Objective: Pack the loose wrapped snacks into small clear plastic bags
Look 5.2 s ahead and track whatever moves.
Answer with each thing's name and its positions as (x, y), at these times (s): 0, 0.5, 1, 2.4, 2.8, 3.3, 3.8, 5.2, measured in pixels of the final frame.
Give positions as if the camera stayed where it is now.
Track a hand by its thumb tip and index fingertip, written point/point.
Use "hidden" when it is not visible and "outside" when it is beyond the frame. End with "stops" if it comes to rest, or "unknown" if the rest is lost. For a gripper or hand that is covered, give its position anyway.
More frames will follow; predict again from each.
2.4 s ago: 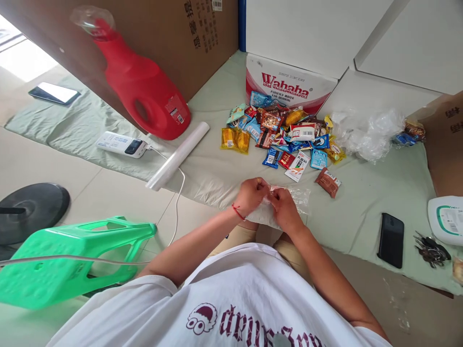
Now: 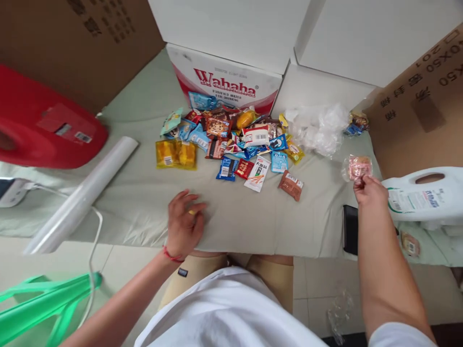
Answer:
orange-red snack bundle in clear plastic: (358, 169) (360, 137) stops
clear plastic wrap piece: hidden hidden hidden (208, 212) (220, 220) (234, 221) (244, 228) (234, 221)
crumpled clear plastic wrap piece: hidden hidden hidden (271, 215) (270, 159) (275, 165) stops
left hand: (202, 212)/(208, 208) (201, 209)/(207, 201) (200, 210)/(203, 205) (206, 199)/(201, 202) (215, 215)/(211, 209) (233, 223)/(231, 221) (225, 221)/(224, 221) (228, 225)/(222, 227)
right hand: (364, 171)/(366, 173) (367, 132)/(360, 132) (364, 136)/(359, 132) (266, 215)/(273, 214) (287, 194)/(294, 183) (237, 226)/(236, 222) (259, 219)/(261, 220) (249, 229)/(239, 228)

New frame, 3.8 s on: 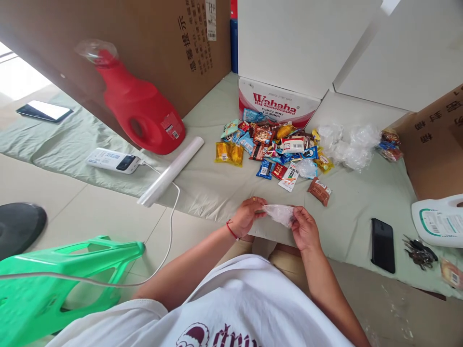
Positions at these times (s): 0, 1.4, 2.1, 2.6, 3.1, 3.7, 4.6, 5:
clear plastic wrap piece: (280, 214) (272, 208) (278, 207) (274, 203) (276, 200) (268, 203) (273, 206) (280, 203)
left hand: (267, 205)/(264, 206) (267, 210)/(261, 212) (268, 196)/(265, 203) (258, 188)/(259, 195) (273, 207)/(270, 210) (271, 201)/(265, 203) (269, 207)/(264, 206) (249, 190)/(244, 192)
right hand: (294, 208)/(294, 212) (284, 216)/(275, 214) (288, 228)/(277, 227) (303, 212)/(294, 208) (287, 211)/(282, 206) (278, 227)/(283, 211) (280, 212)/(278, 212) (309, 214)/(311, 216)

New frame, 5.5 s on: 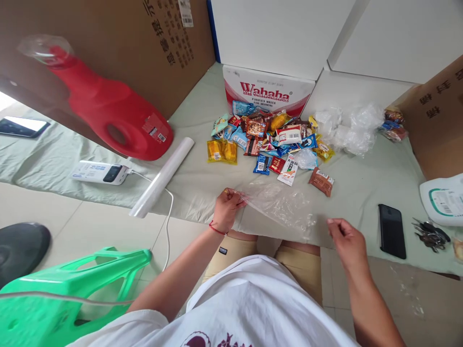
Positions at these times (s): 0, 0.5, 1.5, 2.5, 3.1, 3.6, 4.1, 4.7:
clear plastic wrap piece: (281, 206) (280, 210) (287, 208) (286, 209) (281, 218) (275, 215) (276, 210) (270, 210)
left hand: (244, 191)/(237, 194) (248, 189)/(242, 188) (258, 178)/(256, 178) (295, 195)/(281, 191) (292, 188)/(281, 194) (286, 193)/(279, 191) (263, 189)/(261, 188) (243, 179)/(243, 180)
right hand: (325, 221)/(324, 227) (288, 193)/(287, 192) (297, 191)/(297, 193) (284, 207)/(278, 205) (271, 210)/(265, 206) (283, 216)/(276, 212) (289, 197)/(289, 198) (303, 203)/(302, 203)

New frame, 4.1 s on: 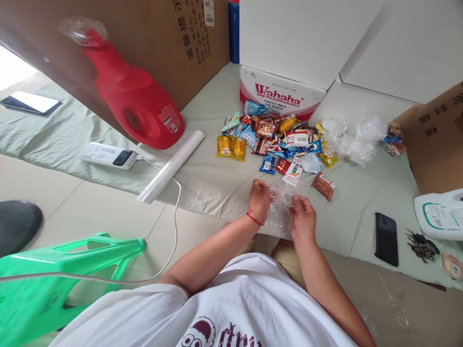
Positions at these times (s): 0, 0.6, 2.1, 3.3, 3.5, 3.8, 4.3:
clear plastic wrap piece: (279, 208) (274, 208) (282, 209) (271, 212) (265, 205) (267, 206) (277, 210)
left hand: (269, 186)/(267, 185) (251, 175)/(251, 176) (255, 215)/(258, 221) (246, 204)/(240, 205) (234, 206)/(230, 210) (241, 204)/(248, 206) (265, 192)/(266, 180)
right hand: (294, 197)/(293, 198) (308, 203)/(305, 203) (312, 217)/(315, 209) (274, 187)/(277, 174) (273, 187)/(275, 175) (269, 188)/(268, 177) (292, 165)/(302, 166)

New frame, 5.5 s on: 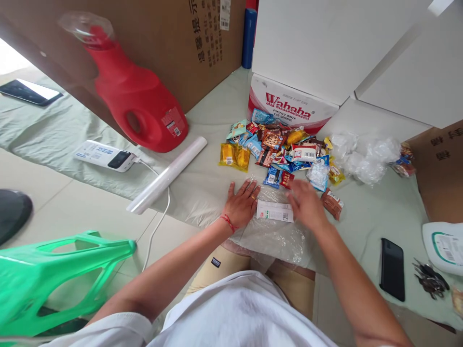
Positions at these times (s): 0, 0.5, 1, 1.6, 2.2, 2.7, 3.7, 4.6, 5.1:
clear plastic wrap piece: (279, 227) (279, 227) (279, 227) (279, 227) (279, 227) (277, 225) (270, 225) (266, 219) (255, 209)
white biscuit-stick packet: (275, 211) (275, 211) (275, 211) (275, 211) (277, 218) (278, 223) hidden hidden hidden
red and white snack packet: (305, 152) (323, 159) (274, 210) (277, 209) (268, 211) (270, 208) (270, 213) (267, 212) (262, 209)
left hand: (257, 200)/(262, 188) (258, 200)/(263, 188) (257, 201)/(263, 189) (258, 199)/(263, 187) (249, 197)/(253, 189) (267, 224)/(272, 221) (262, 225)/(271, 225) (248, 219)/(267, 218) (237, 198)/(237, 202)
right hand: (289, 193)/(284, 181) (321, 165)/(319, 157) (277, 222)/(278, 205) (280, 220)/(277, 201) (269, 213)/(270, 192) (281, 187)/(278, 186) (279, 242)/(266, 232) (276, 206)/(271, 205) (275, 207)/(270, 205)

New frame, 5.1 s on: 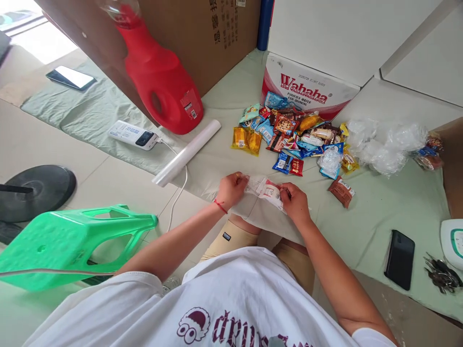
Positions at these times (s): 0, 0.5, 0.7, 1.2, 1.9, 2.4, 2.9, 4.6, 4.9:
clear plastic wrap piece: (263, 193) (269, 196) (269, 197) (267, 196) (281, 201) (273, 195) (290, 199) (434, 157) (434, 157)
white biscuit-stick packet: hidden hidden hidden hidden hidden hidden (289, 197) (434, 157) (434, 157)
red and white snack packet: (271, 191) (271, 192) (270, 196) (268, 197) (279, 201) (272, 192) (299, 201) hidden hidden
left hand: (247, 179)/(247, 184) (262, 182)/(256, 183) (258, 177)/(252, 182) (255, 181)/(252, 182) (273, 199)/(272, 201) (271, 196)/(264, 184) (293, 230)/(304, 220) (250, 191)/(253, 189) (251, 192)/(254, 190)
right hand: (283, 190)/(278, 188) (282, 190)/(279, 189) (280, 190)/(279, 192) (280, 194)/(273, 187) (289, 203)/(293, 190) (283, 198)/(282, 199) (307, 213)/(296, 210) (386, 155)/(382, 157) (333, 158)/(332, 159)

